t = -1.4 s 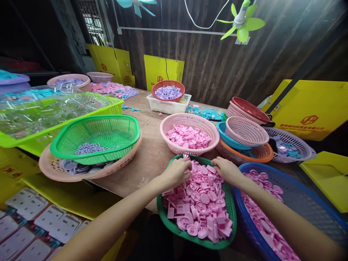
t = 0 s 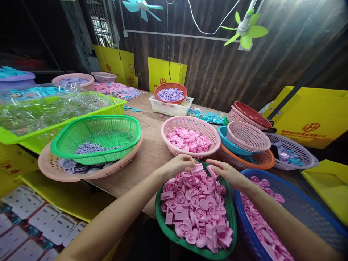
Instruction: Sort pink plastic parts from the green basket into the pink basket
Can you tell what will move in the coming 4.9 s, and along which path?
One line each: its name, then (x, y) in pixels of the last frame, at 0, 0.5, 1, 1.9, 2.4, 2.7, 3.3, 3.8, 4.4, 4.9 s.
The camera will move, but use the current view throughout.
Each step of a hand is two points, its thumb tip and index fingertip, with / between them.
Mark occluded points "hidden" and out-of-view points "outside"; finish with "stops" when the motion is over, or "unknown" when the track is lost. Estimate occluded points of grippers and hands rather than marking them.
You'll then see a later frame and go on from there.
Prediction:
handful of pink plastic parts: (196, 169) (193, 168) (186, 172) (200, 151) hidden hidden hidden hidden hidden hidden
handful of pink plastic parts: (212, 171) (204, 174) (204, 175) (213, 160) hidden hidden hidden hidden hidden hidden
handful of pink plastic parts: hidden hidden hidden hidden hidden hidden (189, 195) (192, 185) (202, 174) (207, 178)
left hand: (196, 165)/(194, 167) (195, 165)/(197, 166) (190, 167)/(195, 169) (201, 150)/(201, 151) (184, 189)/(188, 190) (179, 222)/(180, 213) (188, 195)/(188, 196) (199, 174)/(201, 179) (209, 177)/(208, 170) (204, 172)/(204, 171)
right hand: (211, 167)/(205, 163) (208, 172)/(207, 173) (206, 179)/(208, 177) (207, 149)/(204, 153) (217, 192)/(209, 187) (211, 184)/(215, 182) (211, 166)/(209, 178) (209, 165)/(205, 167) (210, 168)/(205, 166) (209, 173)/(205, 171)

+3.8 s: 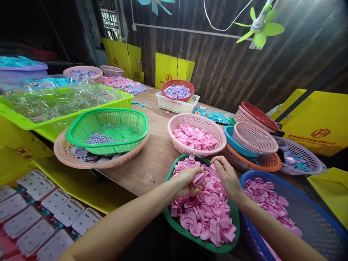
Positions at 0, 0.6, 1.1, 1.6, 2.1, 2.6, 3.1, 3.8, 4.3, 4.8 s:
handful of pink plastic parts: (198, 180) (208, 170) (212, 174) (216, 159) hidden hidden hidden hidden hidden hidden
handful of pink plastic parts: hidden hidden hidden hidden hidden hidden (196, 187) (197, 164) (191, 161) (213, 174)
left hand: (206, 170)/(207, 175) (215, 174)/(215, 166) (210, 169)/(210, 167) (208, 168)/(209, 161) (190, 134)/(187, 121) (194, 196)/(202, 179) (195, 189)/(203, 185) (198, 166)/(198, 164) (192, 156)/(197, 157) (211, 181)/(213, 166)
right hand: (216, 162)/(212, 164) (217, 165)/(212, 163) (215, 170)/(211, 168) (215, 151)/(214, 152) (212, 156)/(210, 155) (212, 184)/(212, 182) (213, 177)/(214, 173) (217, 167)/(217, 172) (208, 166)/(213, 170) (217, 171)/(218, 180)

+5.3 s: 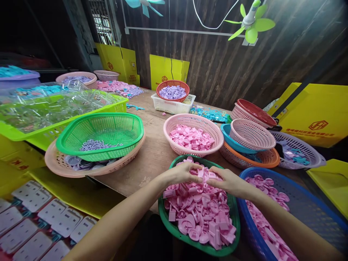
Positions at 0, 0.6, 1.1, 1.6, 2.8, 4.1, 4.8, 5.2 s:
handful of pink plastic parts: (206, 175) (198, 137) hidden hidden hidden hidden hidden hidden
handful of pink plastic parts: hidden hidden hidden (186, 180) (187, 163) (187, 131) hidden hidden
left hand: (204, 181)/(206, 172) (199, 138)/(198, 123) (182, 188)/(187, 185) (188, 178)/(187, 174) (189, 168)/(187, 167) (192, 133)/(190, 133) (188, 188)/(188, 182) (194, 175)/(188, 176)
right hand: (208, 179)/(208, 178) (215, 129)/(210, 131) (211, 184)/(211, 184) (216, 176)/(220, 179) (218, 175)/(214, 173) (201, 174)/(195, 176) (204, 183)/(197, 183) (203, 181)/(203, 182)

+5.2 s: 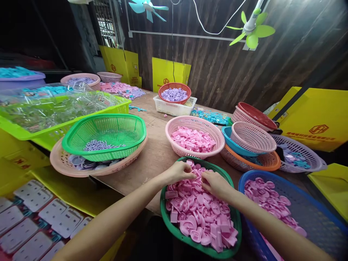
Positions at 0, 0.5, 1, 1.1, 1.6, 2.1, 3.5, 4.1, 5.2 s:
handful of pink plastic parts: hidden (190, 170) (184, 167) (181, 166) (176, 172) hidden hidden (190, 171) hidden
handful of pink plastic parts: hidden hidden hidden hidden hidden hidden (205, 180) (220, 176) hidden
left hand: (196, 177)/(190, 178) (193, 176)/(198, 169) (191, 163)/(189, 161) (187, 162)/(186, 161) (184, 171)/(186, 169) (189, 184)/(190, 186) (192, 186)/(190, 182) (197, 167)/(196, 171) (216, 245)/(226, 225)
right hand: (204, 183)/(205, 184) (208, 174)/(206, 167) (197, 177)/(194, 172) (197, 190)/(195, 193) (208, 191)/(202, 192) (206, 189)/(196, 181) (206, 181)/(206, 181) (217, 171)/(212, 171) (236, 239)/(222, 223)

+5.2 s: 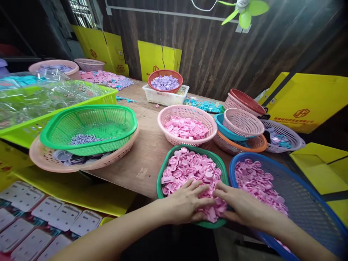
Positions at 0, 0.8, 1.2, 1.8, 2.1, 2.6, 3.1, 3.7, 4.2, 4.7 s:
handful of pink plastic parts: hidden hidden hidden hidden (186, 163) hidden hidden hidden hidden (177, 179)
handful of pink plastic parts: hidden hidden hidden hidden hidden hidden (215, 171) hidden hidden (219, 179)
left hand: (209, 219)/(218, 202) (211, 216)/(210, 207) (194, 125)/(189, 119) unknown
right hand: (226, 212)/(214, 200) (212, 168)/(207, 161) (211, 131)/(207, 127) (209, 176)/(203, 164) (208, 178)/(204, 170) (217, 173)/(214, 174) (215, 166)/(211, 165) (217, 214)/(219, 205) (218, 215)/(219, 205) (214, 167)/(217, 180)

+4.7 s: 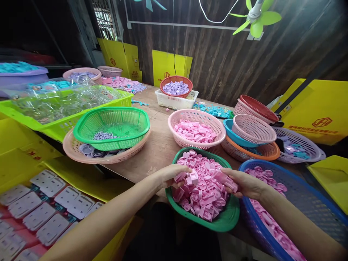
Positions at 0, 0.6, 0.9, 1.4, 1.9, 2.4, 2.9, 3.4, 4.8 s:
handful of pink plastic parts: (186, 177) (195, 145) (195, 132) hidden hidden hidden hidden hidden hidden
handful of pink plastic parts: (227, 181) (216, 149) (208, 136) hidden hidden hidden hidden hidden hidden
handful of pink plastic parts: hidden hidden hidden hidden (215, 170) (221, 180) hidden hidden hidden
left hand: (192, 171)/(189, 177) (199, 136)/(199, 143) (200, 132)/(196, 122) (183, 195)/(183, 187) (189, 179)/(187, 174) (188, 175)/(186, 177) (184, 184)/(187, 181) (189, 182)/(196, 170) (183, 193)/(188, 191)
right hand: (222, 170)/(224, 182) (214, 138)/(210, 147) (211, 134)/(210, 132) (215, 192)/(215, 195) (218, 169)/(216, 166) (222, 182)/(218, 183) (216, 191)/(212, 188) (213, 178)/(209, 167) (223, 199)/(211, 192)

